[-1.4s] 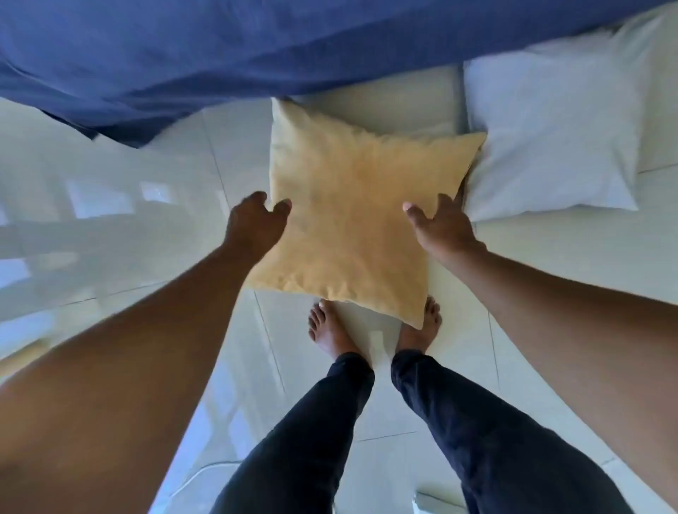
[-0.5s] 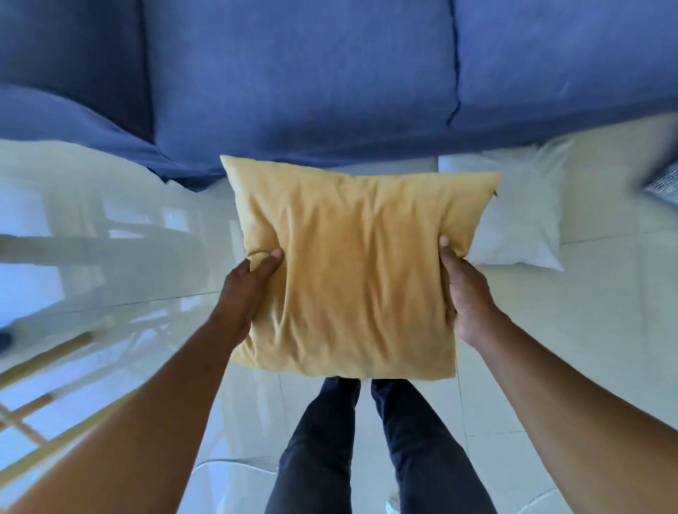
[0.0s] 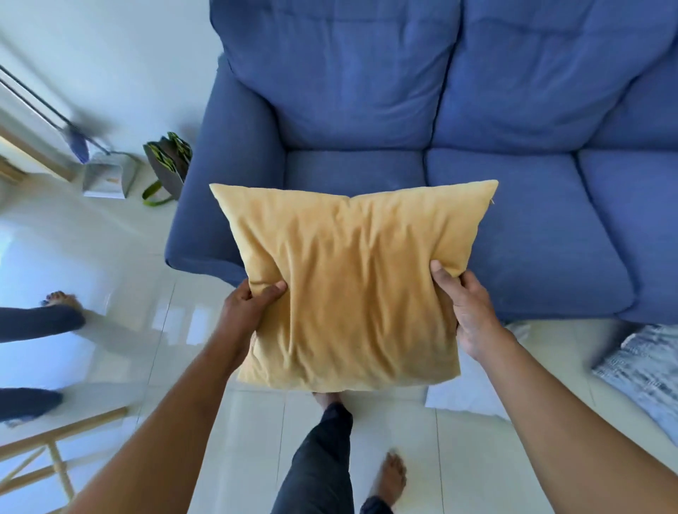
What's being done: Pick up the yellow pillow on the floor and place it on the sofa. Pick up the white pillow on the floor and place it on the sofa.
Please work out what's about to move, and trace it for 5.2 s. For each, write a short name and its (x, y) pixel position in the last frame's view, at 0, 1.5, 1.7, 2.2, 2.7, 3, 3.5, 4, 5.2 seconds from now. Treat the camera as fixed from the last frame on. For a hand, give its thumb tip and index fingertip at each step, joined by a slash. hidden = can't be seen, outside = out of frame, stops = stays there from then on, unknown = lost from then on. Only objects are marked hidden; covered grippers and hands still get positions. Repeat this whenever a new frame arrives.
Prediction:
yellow pillow: (355, 288) (355, 132) (345, 142) stops
white pillow: (474, 384) (474, 384) (474, 384) (474, 384) (474, 384) (474, 384) (474, 384) (474, 384) (672, 396)
left hand: (287, 286)/(280, 278) (319, 96)/(303, 93) (325, 102)/(310, 95) (419, 167)/(411, 153) (552, 307)/(547, 270) (569, 347)/(569, 308) (560, 346)/(555, 322) (496, 345)/(488, 331) (658, 324)/(629, 329)
right hand: (430, 261)/(434, 261) (397, 88)/(407, 97) (407, 88)/(418, 101) (477, 182)/(506, 183) (601, 353)/(643, 360) (636, 408)/(673, 421) (605, 400)/(624, 415) (507, 392)/(507, 410) outside

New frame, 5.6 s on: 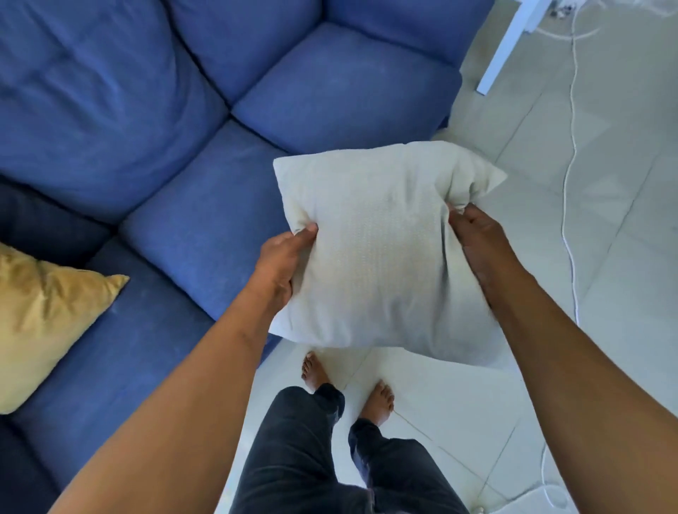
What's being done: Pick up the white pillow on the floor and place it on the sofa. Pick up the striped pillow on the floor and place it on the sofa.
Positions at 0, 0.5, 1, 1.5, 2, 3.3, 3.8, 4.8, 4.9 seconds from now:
white pillow: (381, 254) (262, 185) (160, 156) (166, 166) (167, 181) stops
black and white striped pillow: (440, 194) (440, 194) (440, 194) (440, 194) (440, 194) (440, 194) (440, 194) (455, 182) (465, 172)
left hand: (320, 229)/(322, 241) (165, 187)/(165, 177) (69, 149)/(56, 145) (101, 150)/(87, 157) (102, 142)/(64, 151) (418, 97)/(400, 88) (451, 132)/(436, 136) (439, 175)/(436, 182) (447, 164)/(438, 173)
right hand: (442, 207)/(432, 209) (267, 143)/(274, 117) (152, 92)/(153, 77) (160, 105)/(168, 98) (155, 76)/(168, 77) (495, 104)/(517, 91) (502, 124)/(516, 128) (470, 166)/(473, 183) (482, 161)/(488, 173)

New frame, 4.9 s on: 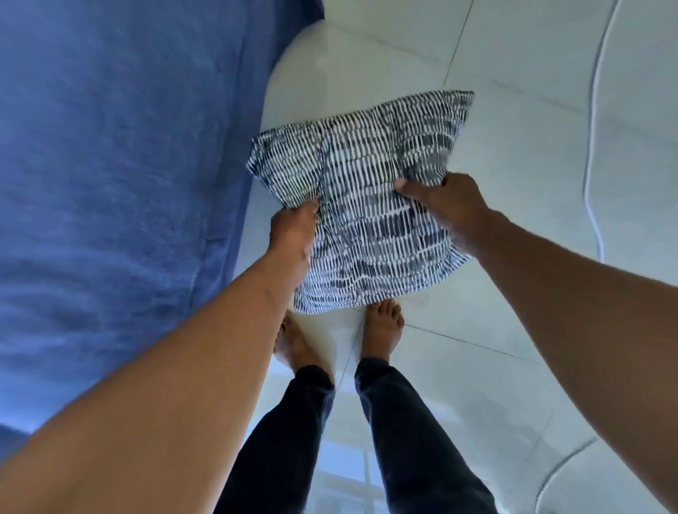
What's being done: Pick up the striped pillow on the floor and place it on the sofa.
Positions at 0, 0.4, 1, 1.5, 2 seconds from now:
black and white striped pillow: (366, 201) (447, 146) hidden hidden hidden
left hand: (316, 199)/(309, 209) (172, 118)/(215, 164) unknown

